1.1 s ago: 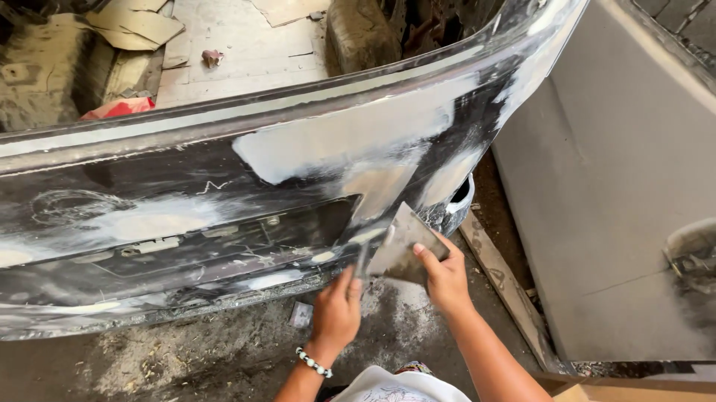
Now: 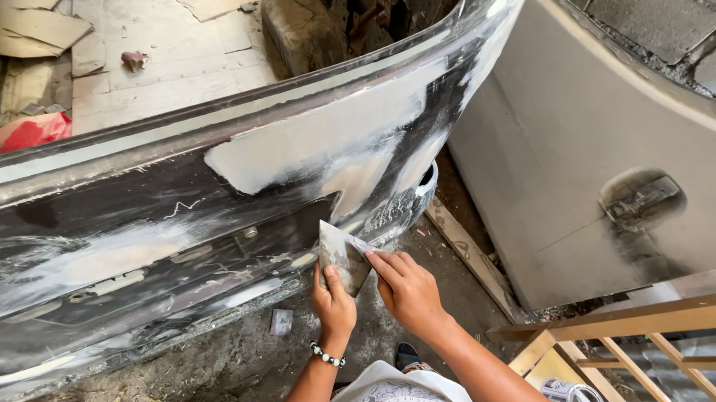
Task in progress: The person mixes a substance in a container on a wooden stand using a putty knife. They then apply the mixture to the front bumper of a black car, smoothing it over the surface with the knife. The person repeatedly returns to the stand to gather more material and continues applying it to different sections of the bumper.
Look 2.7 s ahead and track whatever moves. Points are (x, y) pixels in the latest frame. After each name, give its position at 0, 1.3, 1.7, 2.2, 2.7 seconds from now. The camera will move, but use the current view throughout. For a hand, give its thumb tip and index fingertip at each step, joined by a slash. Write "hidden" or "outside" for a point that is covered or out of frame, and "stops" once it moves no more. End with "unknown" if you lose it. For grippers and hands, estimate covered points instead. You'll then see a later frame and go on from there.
wide metal putty scraper: (341, 259) (356, 239) stops
metal putty knife blade: (359, 245) (443, 151) (444, 149) (441, 152) (407, 184)
left hand: (330, 267)/(332, 251) (325, 241)/(333, 231) (328, 233)/(338, 227) stops
right hand: (381, 278)/(369, 252) (448, 157)/(449, 144) (448, 156)/(453, 142) (436, 161)/(447, 136) (403, 193)/(409, 165)

